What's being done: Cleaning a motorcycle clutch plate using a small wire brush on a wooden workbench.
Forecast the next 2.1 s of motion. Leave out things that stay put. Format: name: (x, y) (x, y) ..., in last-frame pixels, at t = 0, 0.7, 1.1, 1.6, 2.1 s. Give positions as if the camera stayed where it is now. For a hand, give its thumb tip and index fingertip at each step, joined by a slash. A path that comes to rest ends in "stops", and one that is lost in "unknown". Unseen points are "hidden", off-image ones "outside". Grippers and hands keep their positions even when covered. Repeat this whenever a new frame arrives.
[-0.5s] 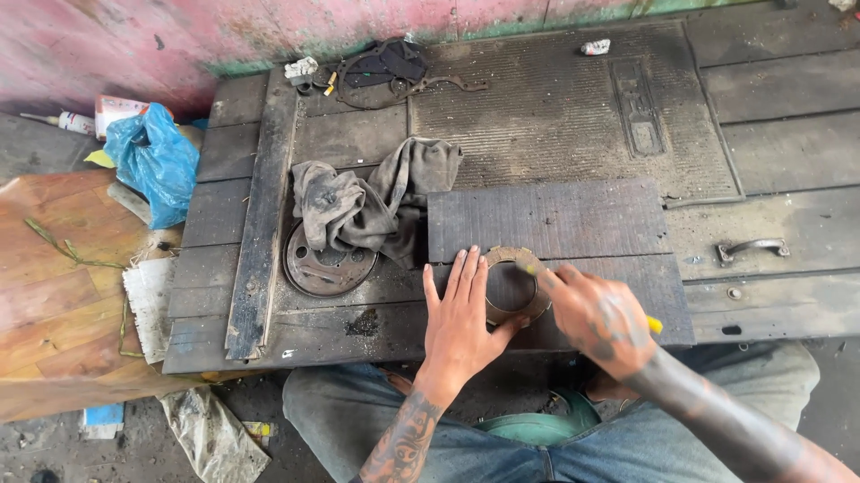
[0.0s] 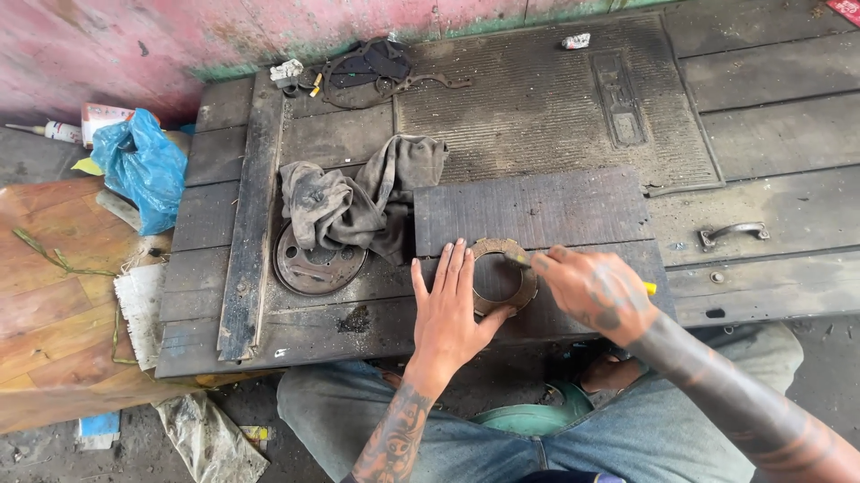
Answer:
small wire brush with yellow handle: (582, 274) (589, 305) (608, 288) (592, 276) (597, 253)
left hand: (512, 310)/(472, 254) (517, 310)/(469, 258) (522, 311)/(472, 267) (524, 312)/(485, 274) (527, 311)/(489, 272)
right hand: (552, 265)/(539, 264) (555, 301)/(560, 300) (581, 283)/(583, 278) (567, 277)/(569, 269) (567, 261)/(565, 254)

